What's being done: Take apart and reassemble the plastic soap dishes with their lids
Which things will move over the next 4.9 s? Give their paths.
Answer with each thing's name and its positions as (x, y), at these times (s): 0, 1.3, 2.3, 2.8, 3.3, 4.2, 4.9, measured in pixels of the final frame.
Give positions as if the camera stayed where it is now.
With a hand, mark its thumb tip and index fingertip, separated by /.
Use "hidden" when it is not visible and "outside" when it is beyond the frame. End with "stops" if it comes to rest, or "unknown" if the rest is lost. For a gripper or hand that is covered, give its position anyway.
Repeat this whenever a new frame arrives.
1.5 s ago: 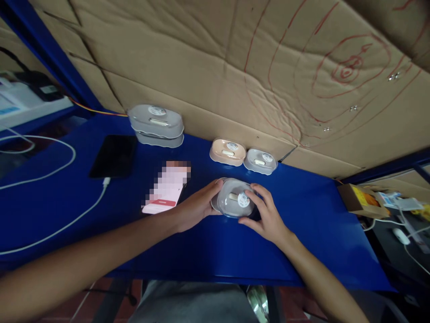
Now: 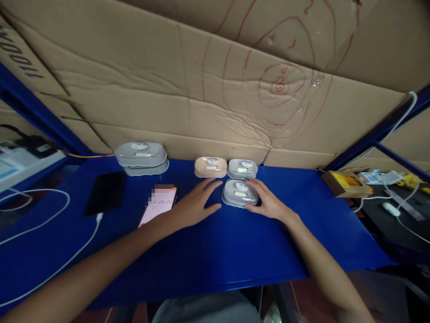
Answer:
gray slotted soap dish tray: (240, 194) (278, 177) (249, 171) stops
clear soap dish lid with sticker: (240, 190) (279, 173) (249, 168) stops
cream soap dish base: (240, 195) (279, 177) (249, 171) stops
peach slotted soap dish tray: (210, 168) hidden (221, 218) (221, 220) (222, 215) (219, 215) (247, 180)
clear soap dish lid with sticker: (211, 164) hidden (221, 214) (221, 215) (223, 210) (227, 191) (227, 191)
cream soap dish base: (210, 168) hidden (221, 219) (221, 220) (222, 216) (217, 229) (220, 212)
right hand: (245, 208)/(244, 182) (285, 184)/(284, 170) (238, 188)/(224, 180) (258, 175)/(255, 173) (233, 219)/(226, 195) (224, 238)/(220, 219) (257, 181)/(243, 186)

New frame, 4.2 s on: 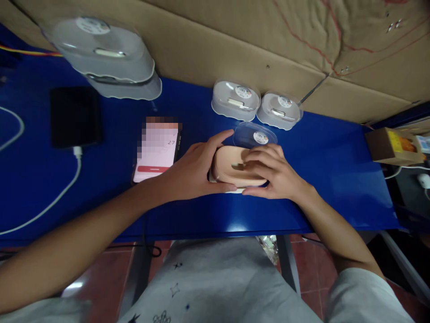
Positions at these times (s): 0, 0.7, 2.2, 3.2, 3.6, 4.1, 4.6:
peach slotted soap dish tray: (239, 167) (288, 123) (233, 160) (226, 155) (228, 155) (228, 156) (272, 145)
clear soap dish lid with sticker: (255, 138) (255, 138) (255, 138) (234, 152) (234, 153) (235, 153) (273, 141)
cream soap dish base: (236, 183) (243, 164) (233, 161) (228, 156) (230, 155) (230, 155) (271, 146)
left hand: (236, 191)/(236, 133) (231, 172)/(232, 151) (226, 152)/(242, 145) (215, 130)/(239, 142) (213, 132)/(237, 143) (215, 133)/(238, 141) (224, 135)/(224, 118)
right hand: (244, 194)/(240, 171) (309, 128)/(276, 133) (239, 184)/(229, 169) (244, 178)/(245, 145) (244, 180)/(245, 147) (244, 179)/(244, 146) (276, 162)/(279, 137)

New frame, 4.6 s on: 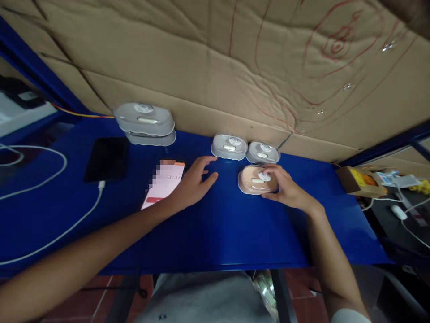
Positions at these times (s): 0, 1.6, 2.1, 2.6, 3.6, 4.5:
peach slotted soap dish tray: (257, 180) hidden hidden (280, 163) stops
clear soap dish lid with sticker: (259, 177) hidden hidden (282, 160) stops
cream soap dish base: (257, 181) hidden hidden hidden (281, 161) (281, 161)
gray slotted soap dish tray: (229, 148) hidden hidden hidden (221, 199) (221, 199)
clear soap dish lid with sticker: (230, 144) hidden hidden hidden (242, 181) (245, 174)
cream soap dish base: (229, 148) hidden hidden hidden (222, 200) (221, 199)

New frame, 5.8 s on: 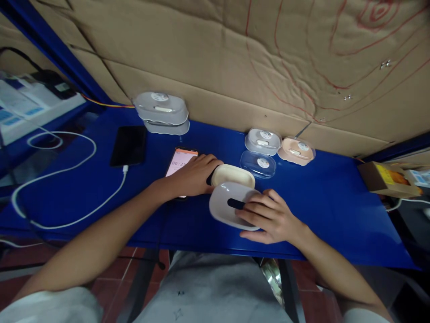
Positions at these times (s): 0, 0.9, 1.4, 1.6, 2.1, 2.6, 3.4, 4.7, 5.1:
gray slotted soap dish tray: (234, 205) (227, 228) (230, 223) (233, 222) (234, 179) (238, 192) (238, 179) (238, 185) (238, 183)
clear soap dish lid with sticker: (258, 164) (258, 164) (258, 164) (258, 164) (258, 164) (258, 164) (253, 168) (240, 183) (242, 181)
cream soap dish base: (233, 179) (236, 185) (237, 183) (235, 181) (238, 198) (238, 192) (239, 178) stops
left hand: (216, 187)/(223, 168) (228, 198)/(224, 175) (231, 190)/(230, 168) (228, 248)/(240, 202) (229, 200)/(236, 159) (230, 211)/(242, 174) (225, 166)/(232, 166) (225, 163)/(236, 164) (224, 161)/(234, 164)
right hand: (240, 232)/(238, 213) (237, 267)/(235, 246) (250, 204)/(239, 196) (246, 202)/(241, 185) (247, 214)/(248, 209) (241, 213)/(236, 191) (262, 179)/(262, 159) (246, 204)/(244, 182) (246, 204)/(245, 178)

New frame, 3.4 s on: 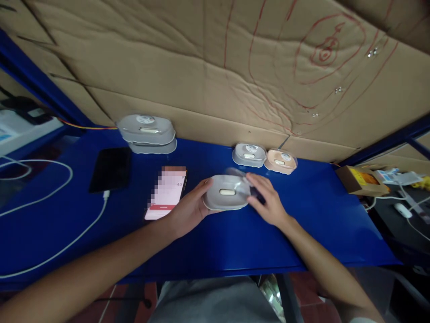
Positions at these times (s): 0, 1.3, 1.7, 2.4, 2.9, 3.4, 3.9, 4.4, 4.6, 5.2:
gray slotted soap dish tray: (249, 156) (249, 156) (249, 156) (249, 156) (249, 156) (249, 156) (210, 161) (234, 209) stops
clear soap dish lid with sticker: (249, 152) (249, 152) (249, 152) (249, 152) (249, 152) (249, 152) (210, 156) (235, 204) (232, 201) (247, 177)
cream soap dish base: (249, 156) (249, 156) (249, 156) (249, 156) (249, 156) (249, 156) (210, 162) (218, 178) (221, 185) (231, 207)
gray slotted soap dish tray: (227, 193) (226, 200) (226, 198) (289, 175) (309, 168) (274, 159) (280, 159) stops
clear soap dish lid with sticker: (241, 181) (229, 198) (230, 196) (290, 172) (310, 165) (274, 156) (281, 155) stops
cream soap dish base: (227, 193) (226, 198) (226, 197) (291, 176) (310, 169) (273, 160) (279, 159) stops
left hand: (214, 181)/(221, 180) (213, 179)/(224, 179) (212, 178)/(222, 179) (228, 206)/(234, 198) (229, 211)/(235, 205) (222, 201)/(228, 191) (215, 174)/(218, 161) (231, 224)/(242, 203) (228, 221)/(232, 185) (223, 226)/(229, 183)
right hand: (250, 191)/(248, 171) (237, 217)/(232, 196) (237, 218)/(234, 192) unknown

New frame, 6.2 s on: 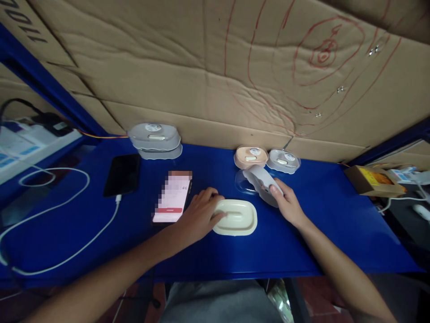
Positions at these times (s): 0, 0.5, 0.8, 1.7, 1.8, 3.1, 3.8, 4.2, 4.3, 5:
gray slotted soap dish tray: (263, 184) (272, 178) (257, 185) (238, 197) (238, 197) (233, 207) (221, 191) (234, 207) stops
clear soap dish lid with sticker: (247, 183) (247, 183) (247, 183) (247, 183) (247, 183) (247, 183) (256, 184) (236, 203) (233, 203) (233, 200)
cream soap dish base: (234, 217) (229, 195) (231, 196) (234, 199) (235, 197) (233, 207) (221, 191) (235, 207) (233, 206) (232, 205)
left hand: (222, 211)/(225, 205) (216, 183)/(217, 179) (219, 185)/(226, 184) (221, 185)/(235, 185) (222, 188)/(236, 185) (235, 213)/(240, 192) (207, 178)/(214, 179) (223, 187)/(237, 193) (222, 186)/(237, 192) (223, 189)/(231, 191)
right hand: (270, 186)/(264, 191) (288, 171)/(266, 178) (263, 205)/(258, 190) (244, 213)/(240, 198) (244, 212)/(239, 198) (239, 221)/(238, 202) (254, 194)/(256, 177) (248, 221)/(244, 193) (244, 227)/(238, 200) (255, 182)/(257, 160)

